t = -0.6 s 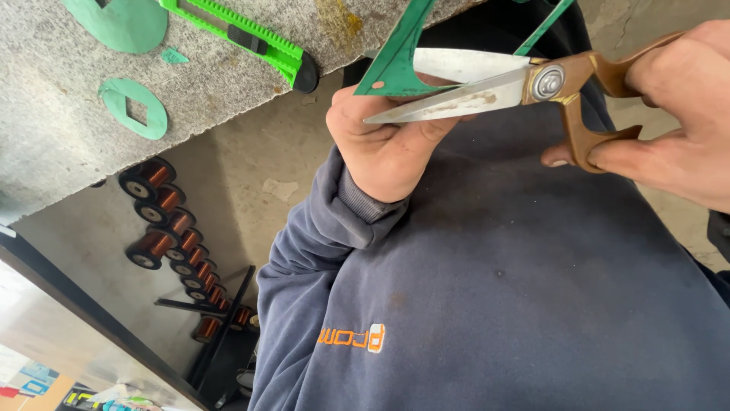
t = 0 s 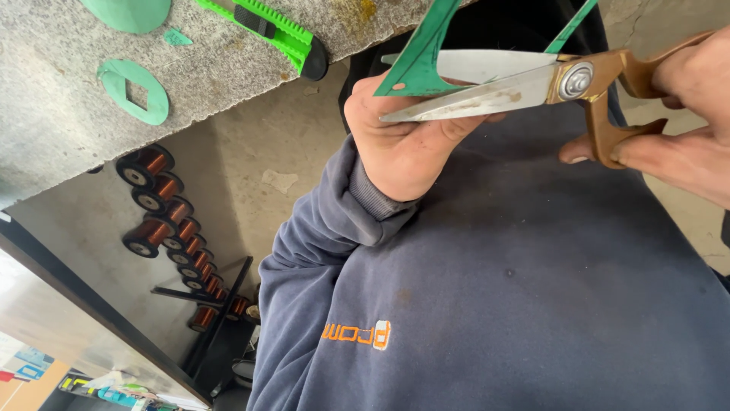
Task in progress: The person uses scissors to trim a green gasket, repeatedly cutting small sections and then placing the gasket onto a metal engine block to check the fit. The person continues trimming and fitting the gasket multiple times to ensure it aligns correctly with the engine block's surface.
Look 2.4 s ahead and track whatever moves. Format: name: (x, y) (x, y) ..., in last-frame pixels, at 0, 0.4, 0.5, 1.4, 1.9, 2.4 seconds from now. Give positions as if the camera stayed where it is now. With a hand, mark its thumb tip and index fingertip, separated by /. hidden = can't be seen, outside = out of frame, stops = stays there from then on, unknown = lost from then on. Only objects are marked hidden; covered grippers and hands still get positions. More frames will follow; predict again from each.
green gasket with bolt holes: (422, 59) (422, 57) (425, 55) (431, 48) (477, 26) outside
large scissors with bronze handles: (575, 80) (575, 80) (581, 78) (653, 69) (677, 63) (621, 82)
left hand: (482, 108)/(481, 90) (482, 103)/(475, 84) (484, 103)/(477, 84) (451, 87)/(454, 66) (436, 75)/(377, 15) (452, 71)/(394, 11)
right hand: (580, 161)/(619, 106) (587, 159)/(606, 92) (587, 158)/(613, 95) (622, 170)/(646, 86) (626, 137)/(695, 88) (589, 162)/(648, 113)

